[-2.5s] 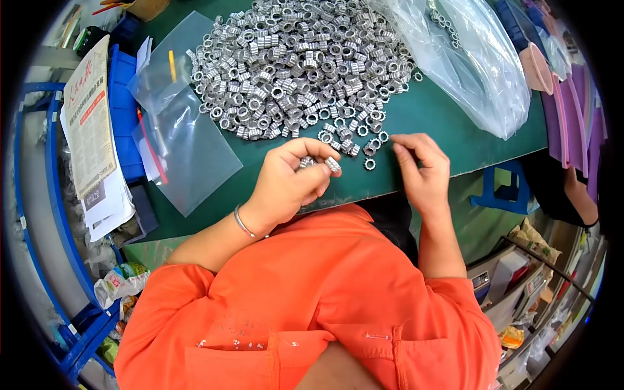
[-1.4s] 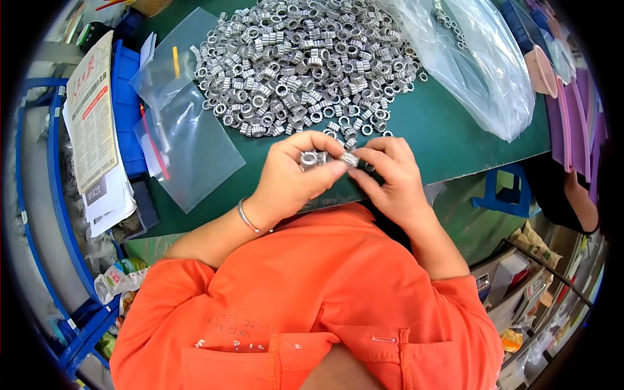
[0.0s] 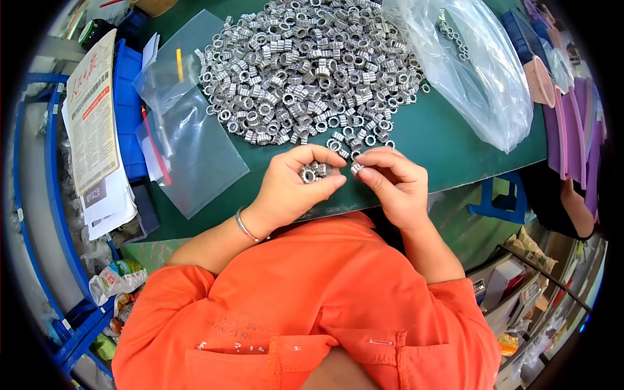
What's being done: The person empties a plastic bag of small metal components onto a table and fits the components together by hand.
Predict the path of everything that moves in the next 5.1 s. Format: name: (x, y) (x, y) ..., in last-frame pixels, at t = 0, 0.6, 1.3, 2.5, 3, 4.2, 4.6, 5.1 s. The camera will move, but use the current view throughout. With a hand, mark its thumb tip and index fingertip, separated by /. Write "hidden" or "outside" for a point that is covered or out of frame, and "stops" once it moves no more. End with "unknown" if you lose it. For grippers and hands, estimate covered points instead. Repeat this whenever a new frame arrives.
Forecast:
bunch of small metal rings: (314, 173) (319, 181) (320, 180) (318, 182) (319, 181) (309, 174) (277, 223) hidden
ribbed metal ring: (357, 169) (354, 174) (356, 177) (352, 173) (356, 174) (376, 172) (381, 176) (380, 187)
left hand: (341, 180)/(339, 168) (347, 187)/(347, 174) (347, 185)/(348, 173) (345, 183)/(343, 175) (344, 183)/(344, 172) (335, 171)/(337, 167) (292, 254)/(310, 242) unknown
right hand: (362, 171)/(359, 158) (358, 180)/(356, 170) (361, 186)/(381, 164) (359, 175)/(353, 161) (365, 174)/(360, 161) (389, 162)/(370, 164) (395, 165)/(376, 165) (388, 190)/(373, 178)

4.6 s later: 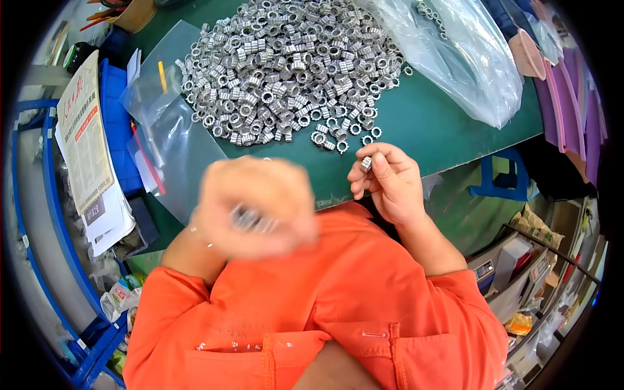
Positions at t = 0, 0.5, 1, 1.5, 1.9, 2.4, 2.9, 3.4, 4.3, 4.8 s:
bunch of small metal rings: (252, 219) hidden hidden hidden hidden hidden hidden hidden (261, 246) (322, 178)
ribbed metal ring: (367, 164) (366, 175) (373, 170) (379, 169) (384, 169) (381, 172) (380, 185) hidden hidden hidden
ribbed metal ring: (340, 145) (340, 145) (340, 145) (340, 145) (364, 169) (366, 170) (360, 179) (356, 176) (382, 158) (394, 150)
ribbed metal ring: (367, 140) (367, 140) (367, 140) (367, 140) (367, 140) (367, 140) (367, 140) (367, 140) (367, 140) (378, 147)
right hand: (381, 152)/(361, 153) (374, 178)/(359, 166) (390, 159)/(361, 159) (364, 167)/(371, 155) (363, 179)/(365, 160) (368, 183)/(367, 159) (361, 182)/(359, 174) (360, 181)/(352, 170) (372, 151)/(375, 148) (376, 154)/(376, 139)

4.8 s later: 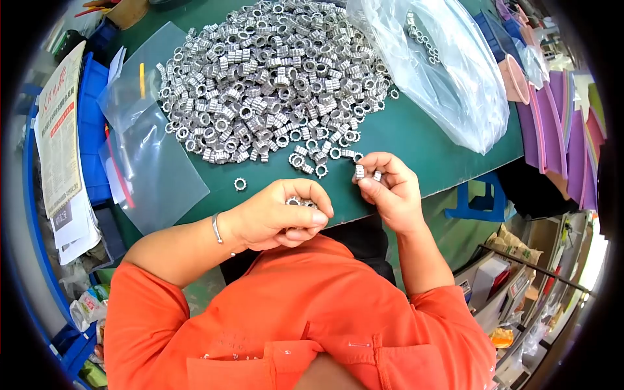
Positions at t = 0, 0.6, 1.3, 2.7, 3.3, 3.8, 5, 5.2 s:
ribbed metal ring: (360, 172) (366, 177) hidden (383, 190) hidden hidden hidden hidden
ribbed metal ring: (358, 157) (358, 157) (358, 156) (376, 168) (332, 194) (328, 196) (322, 214) (320, 212)
ribbed metal ring: (348, 153) (348, 153) (348, 153) (348, 153) (348, 153) (348, 153) (359, 170) (362, 167)
right hand: (358, 179)/(358, 163) (368, 184)/(365, 167) (361, 162)/(363, 152) (381, 164)/(368, 163) (334, 205)/(334, 187) (331, 202)/(331, 193) (367, 160)/(354, 159) (367, 160)/(356, 159)

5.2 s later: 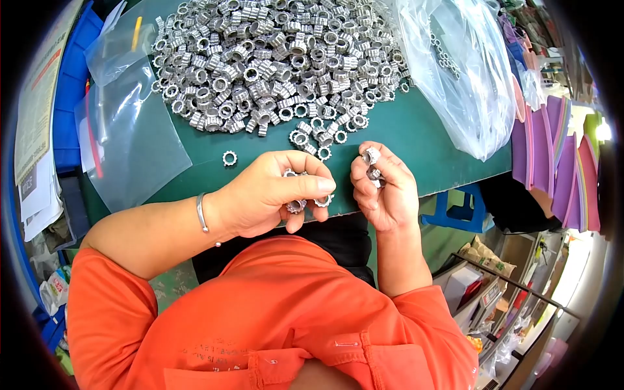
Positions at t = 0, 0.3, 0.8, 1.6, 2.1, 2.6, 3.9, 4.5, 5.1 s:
bunch of small metal rings: (297, 192) (298, 192) (346, 179) hidden hidden hidden hidden hidden hidden
ribbed metal ring: hidden hidden hidden hidden (366, 131) (378, 147) hidden hidden hidden
ribbed metal ring: hidden hidden hidden hidden hidden hidden hidden (272, 153) (258, 163)
ribbed metal ring: hidden hidden hidden hidden hidden hidden (324, 157) (324, 157) (299, 154)
left hand: (327, 182)/(328, 186) (328, 182)/(330, 185) (366, 169)/(357, 163) (294, 156)/(297, 144) (337, 143)/(327, 131) (332, 142)/(335, 131) (292, 163)/(304, 131) (280, 163)/(299, 141) (295, 165)/(293, 150)
right hand: (377, 148)/(365, 146) (376, 149)/(364, 148) (373, 130)/(348, 120) (435, 59)/(434, 49) (362, 132)/(372, 134) (380, 156)/(403, 121) (332, 160)/(333, 145) (335, 154)/(342, 144) (313, 160)/(315, 145)

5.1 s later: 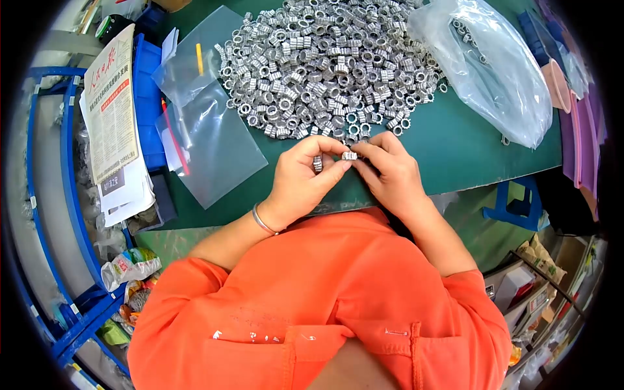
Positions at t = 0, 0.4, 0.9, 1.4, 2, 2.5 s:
ribbed metal ring: (318, 163) (318, 162) (322, 167) (327, 173) (319, 170) (321, 173)
ribbed metal ring: (349, 155) (343, 156) (333, 164) (337, 170) (329, 164) (330, 168)
ribbed metal ring: (370, 148) (365, 151) (359, 166) stops
left hand: (346, 164)/(345, 152) (343, 165)/(344, 146) (350, 175)/(351, 160) (352, 173)/(357, 165) (346, 171)/(347, 160) (349, 176)/(350, 166)
right hand: (361, 159)/(361, 148) (370, 159)/(372, 148) (366, 174)/(367, 161) (360, 176)/(368, 157) (362, 172)/(365, 158) (363, 174)/(362, 157)

